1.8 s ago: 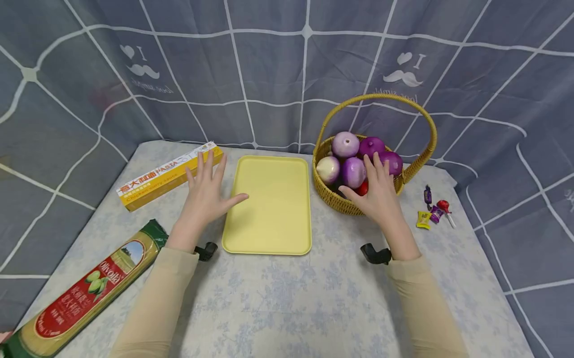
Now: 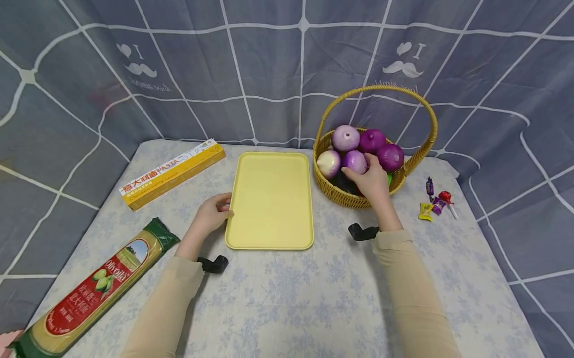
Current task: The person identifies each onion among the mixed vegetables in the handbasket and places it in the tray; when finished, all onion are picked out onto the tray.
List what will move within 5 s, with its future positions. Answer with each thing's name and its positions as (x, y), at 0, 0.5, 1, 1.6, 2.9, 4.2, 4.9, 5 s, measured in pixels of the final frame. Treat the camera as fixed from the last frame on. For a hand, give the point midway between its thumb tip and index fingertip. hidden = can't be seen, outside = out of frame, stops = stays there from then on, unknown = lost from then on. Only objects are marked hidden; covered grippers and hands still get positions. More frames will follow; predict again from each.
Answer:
purple and white onion: (354, 162) (357, 160) (307, 155) (263, 167) (246, 172) stops
right hand: (353, 160) (354, 157) (306, 154) (260, 165) (259, 167) (336, 157) (331, 156) (330, 157)

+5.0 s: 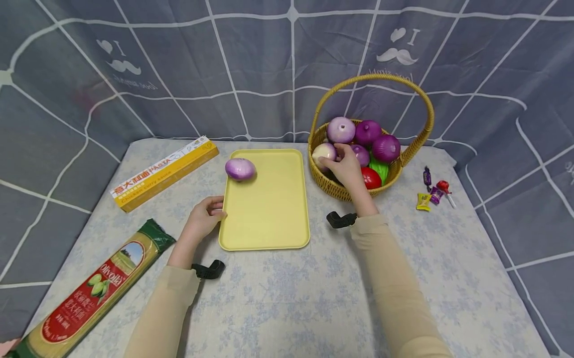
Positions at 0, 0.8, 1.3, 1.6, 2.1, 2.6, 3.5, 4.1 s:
cream-white onion: (324, 156) (326, 155) (326, 151) (307, 153) (277, 166) (276, 172) (280, 173) (283, 171)
right hand: (325, 151) (328, 151) (329, 149) (311, 152) (279, 163) (277, 167) (284, 167) (301, 164)

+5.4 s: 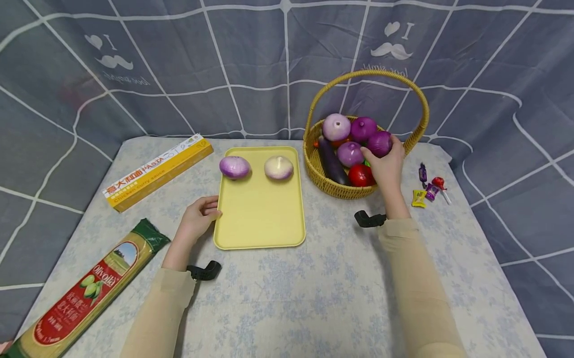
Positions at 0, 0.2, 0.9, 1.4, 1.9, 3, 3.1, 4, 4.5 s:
dark purple onion: (380, 143) (378, 143) (375, 143) (365, 149) (322, 160) (253, 188) (252, 187) (242, 187) (238, 190)
right hand: (375, 140) (374, 139) (372, 140) (362, 145) (321, 156) (250, 185) stops

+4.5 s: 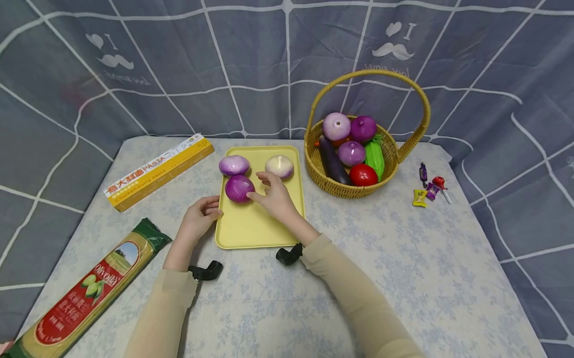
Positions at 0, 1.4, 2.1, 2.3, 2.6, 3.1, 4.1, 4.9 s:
light purple onion: (351, 153) (351, 153) (348, 152) (348, 152) (347, 152) (346, 152) (354, 146) (308, 166)
right hand: (249, 183) (357, 143) (349, 148) (348, 150) (348, 152) (348, 153) (356, 145) (311, 165)

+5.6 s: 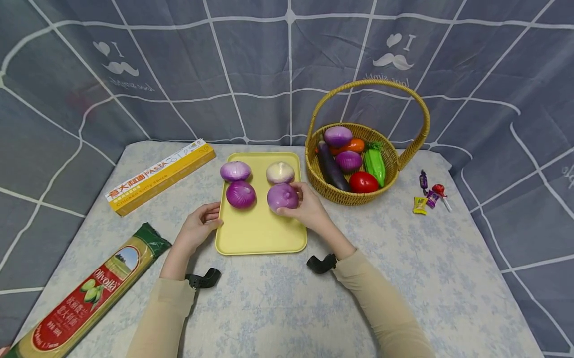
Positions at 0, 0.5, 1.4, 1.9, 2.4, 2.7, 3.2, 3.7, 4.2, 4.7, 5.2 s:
right hand: (282, 197) (279, 198) (303, 180) (352, 156) (354, 154) (351, 154) (350, 155) (348, 157) (350, 157) stops

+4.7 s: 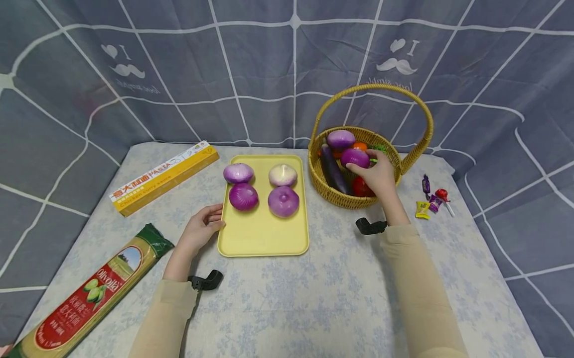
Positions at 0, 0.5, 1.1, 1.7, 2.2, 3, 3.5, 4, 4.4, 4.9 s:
dark purple onion: (355, 160) (354, 163) (322, 186) (283, 213) (260, 229) (253, 231) (244, 235) stops
right hand: (356, 157) (357, 161) (324, 185) (283, 214) (259, 230) (252, 230) (253, 230) (267, 223) (307, 189) (342, 153)

